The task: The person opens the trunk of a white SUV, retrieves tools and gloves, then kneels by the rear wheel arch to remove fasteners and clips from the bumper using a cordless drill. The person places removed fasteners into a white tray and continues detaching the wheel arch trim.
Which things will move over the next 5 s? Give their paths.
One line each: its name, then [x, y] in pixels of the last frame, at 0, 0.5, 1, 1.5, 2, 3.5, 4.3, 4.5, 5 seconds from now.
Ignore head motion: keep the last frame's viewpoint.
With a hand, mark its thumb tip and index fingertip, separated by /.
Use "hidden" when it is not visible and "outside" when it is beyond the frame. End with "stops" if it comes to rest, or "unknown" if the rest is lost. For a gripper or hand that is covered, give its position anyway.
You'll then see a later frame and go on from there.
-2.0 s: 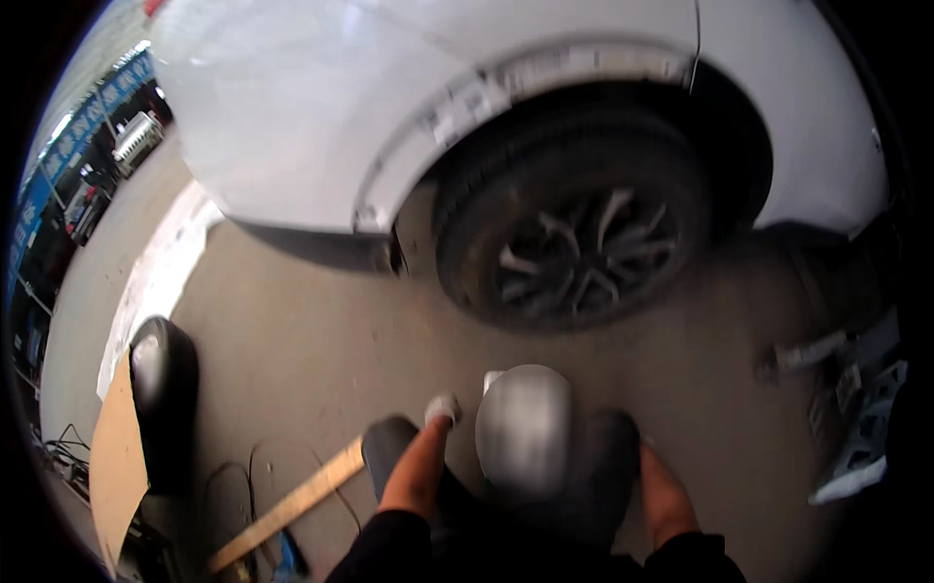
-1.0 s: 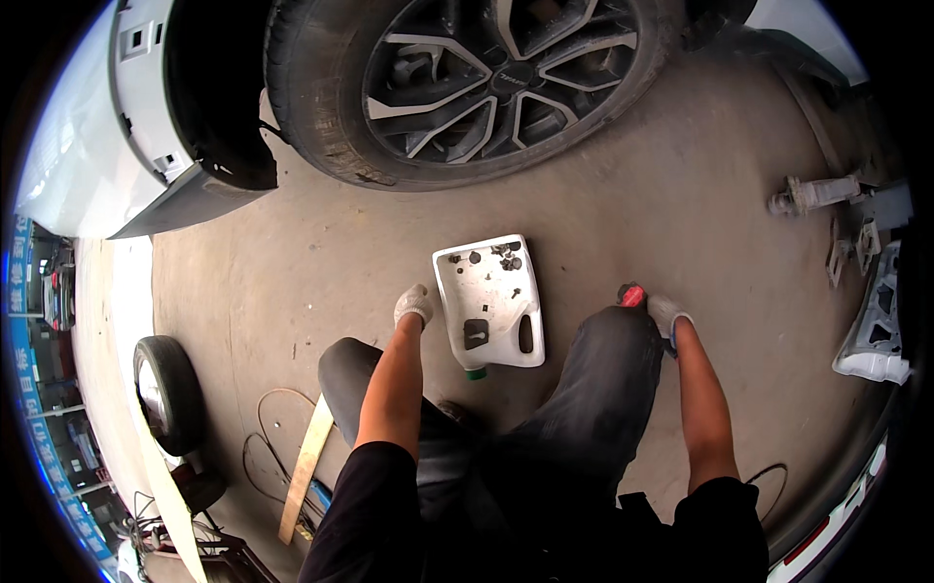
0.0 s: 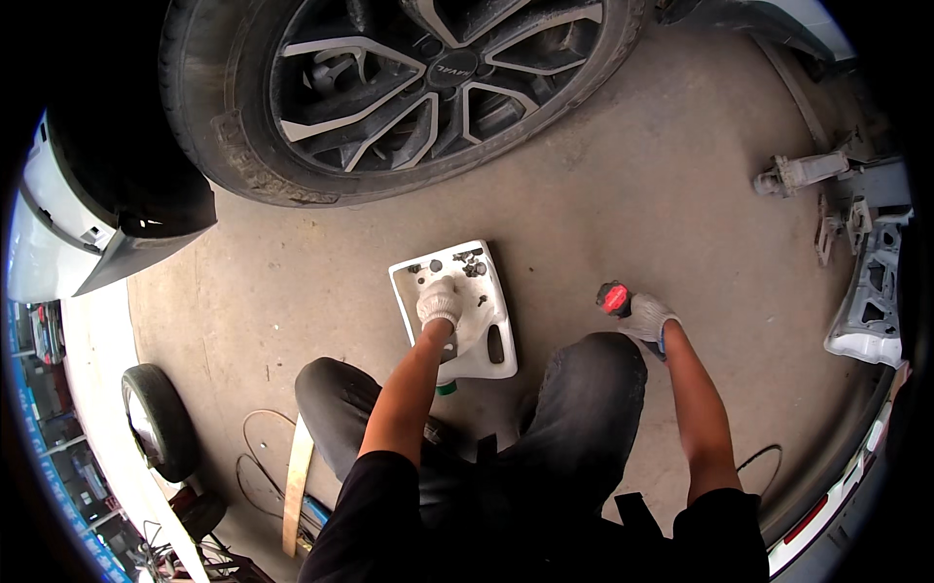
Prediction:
left hand: [453, 290]/[450, 288] [461, 278]/[461, 278] [445, 279]/[456, 268] [463, 287]/[468, 267] [453, 299]/[453, 283] [453, 294]/[453, 288] [460, 289]/[461, 276] [463, 290]/[465, 267] [433, 295]/[443, 286]

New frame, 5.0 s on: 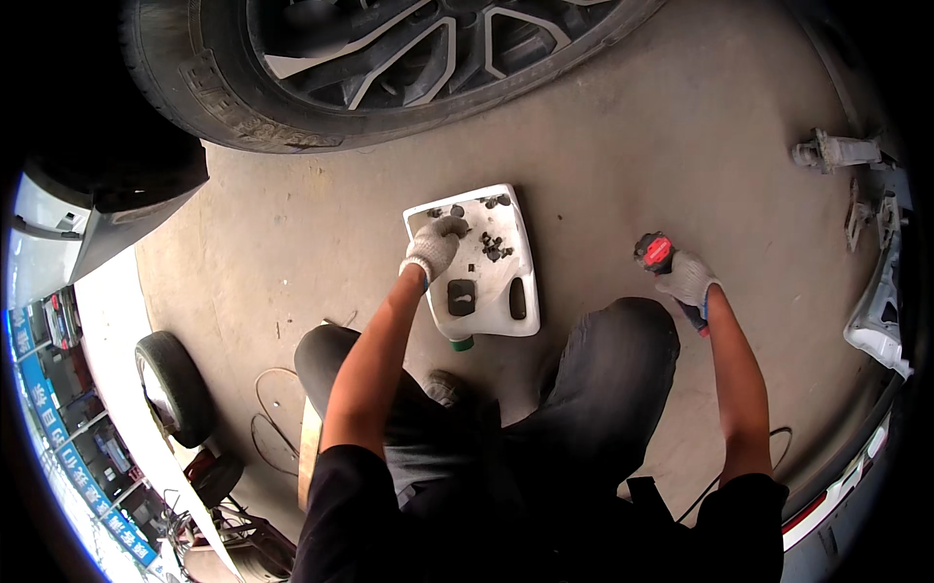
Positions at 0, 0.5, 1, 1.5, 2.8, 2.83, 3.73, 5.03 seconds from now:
black and red cordless drill: [658, 257] [658, 257] [656, 259] [654, 258] [558, 398] [548, 398] [496, 417] [87, 166]
left hand: [453, 243]/[464, 233] [479, 290]/[479, 273] [473, 258]/[473, 238] [501, 251]/[496, 246] [361, 279]/[375, 231] [359, 274]/[376, 232] [262, 252]/[310, 234] unknown
right hand: [661, 284]/[669, 278] [662, 284]/[669, 277] [662, 287]/[668, 280] [660, 283]/[668, 278] [532, 441]/[518, 423] [527, 441]/[513, 424] [460, 461]/[449, 448] [155, 291]/[76, 210]

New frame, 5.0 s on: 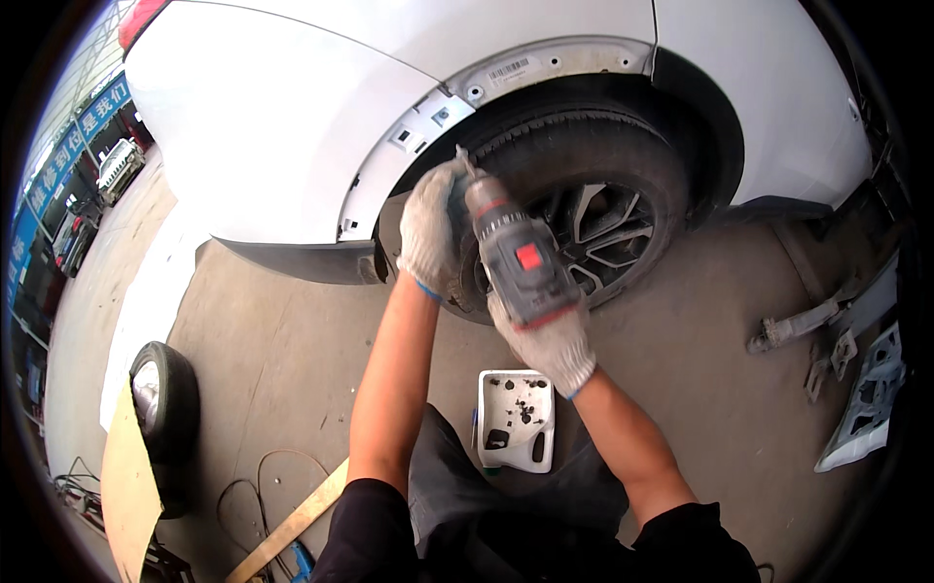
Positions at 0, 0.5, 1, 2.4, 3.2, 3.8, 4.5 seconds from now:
black and red cordless drill: [521, 259] [495, 198] [490, 196] [492, 189] [463, 197] [496, 252] [513, 400]
small metal screw: [461, 152] [445, 120] [445, 120] [450, 119] [439, 118] hidden hidden
left hand: [446, 175]/[469, 171] [443, 136]/[456, 136] [441, 137]/[454, 135] [458, 135]/[463, 139] [458, 139]/[462, 143] [474, 292]/[478, 286] [468, 374]/[479, 382]
right hand: [494, 308]/[504, 263] [474, 238]/[479, 212] [469, 236]/[481, 214] [453, 240]/[495, 187] [441, 239]/[481, 177] [479, 289]/[510, 229] [508, 426]/[507, 415]

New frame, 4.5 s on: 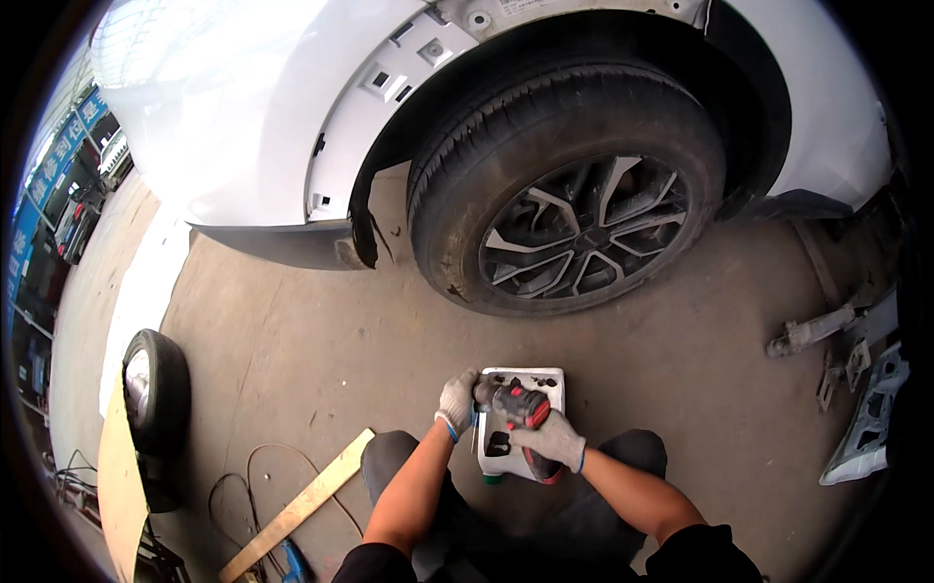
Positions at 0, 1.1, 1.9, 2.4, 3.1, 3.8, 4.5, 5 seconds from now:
black and red cordless drill: [521, 408] [516, 395] [532, 374] [542, 368] [569, 299] [493, 180] [482, 167] [476, 171]
left hand: [471, 372]/[483, 382] [466, 373]/[477, 382] [352, 196]/[335, 208] [345, 127]/[335, 137] [387, 132]/[387, 147] [442, 91]/[466, 96] [454, 105]/[461, 96] [464, 104]/[472, 94]
right hand: [514, 438]/[513, 425] [511, 418]/[513, 413] [523, 404]/[514, 389] [538, 400]/[523, 380] [540, 354]/[532, 323] [450, 227]/[512, 145] [421, 219]/[488, 150] [429, 219]/[498, 149]

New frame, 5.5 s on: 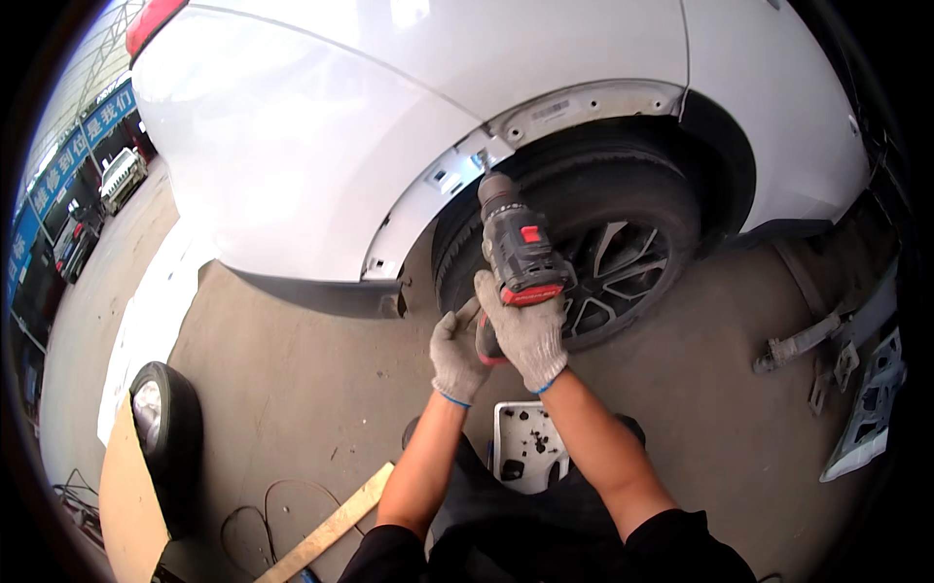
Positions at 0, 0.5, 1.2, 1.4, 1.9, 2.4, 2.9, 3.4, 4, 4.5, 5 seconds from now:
black and red cordless drill: [521, 251] [520, 246] [535, 244] [535, 243] [549, 246] [557, 251] [557, 256] [587, 287] [580, 280] [529, 265] [500, 279]
small metal screw: [479, 157] [486, 156] [489, 159] [485, 157] [490, 161] [480, 159] [487, 159] [504, 180] [491, 225] [463, 196] hidden
left hand: [450, 307]/[474, 290] [477, 309]/[498, 288] [482, 311]/[506, 291] [488, 312]/[514, 295] [483, 181]/[517, 179] [470, 311]/[509, 290] [484, 294]/[515, 279] [475, 205]/[489, 206] [425, 206]/[408, 216] [420, 196]/[414, 211] [397, 202]/[389, 217]
right hand: [478, 283]/[488, 263] [477, 278]/[497, 261] [492, 280]/[504, 253] [494, 284]/[504, 254] [510, 282]/[515, 249] [506, 285]/[517, 247] [502, 292]/[513, 255] [549, 319]/[549, 274] [591, 283]/[558, 292] [537, 293]/[511, 265] [512, 309]/[491, 286]

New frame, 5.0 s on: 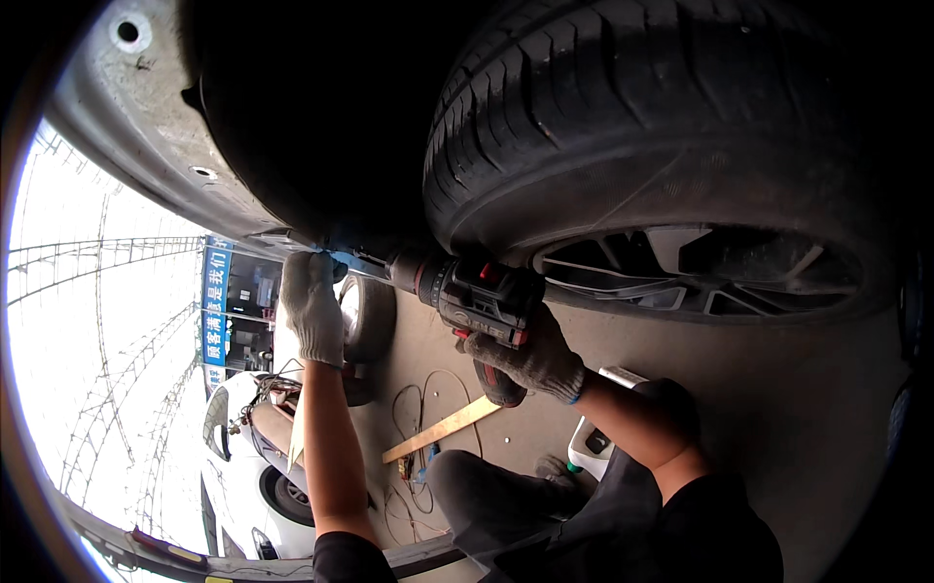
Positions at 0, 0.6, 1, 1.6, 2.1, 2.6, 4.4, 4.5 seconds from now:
black and red cordless drill: [479, 296] [454, 288] [455, 284] [454, 283] [455, 284] [456, 281] [713, 378] [721, 381]
left hand: [317, 255]/[327, 261] [321, 252]/[329, 259] [321, 252]/[328, 260] [324, 254]/[329, 260] [325, 252]/[330, 257] [361, 267]/[367, 265] [353, 225]/[359, 223] [356, 222]/[358, 218]
right hand: [465, 351]/[462, 307] [439, 328]/[429, 309] [437, 328]/[429, 307] [433, 326]/[429, 301] [435, 326]/[426, 294] [443, 310]/[435, 281] [694, 399]/[701, 373] [703, 401]/[710, 381]

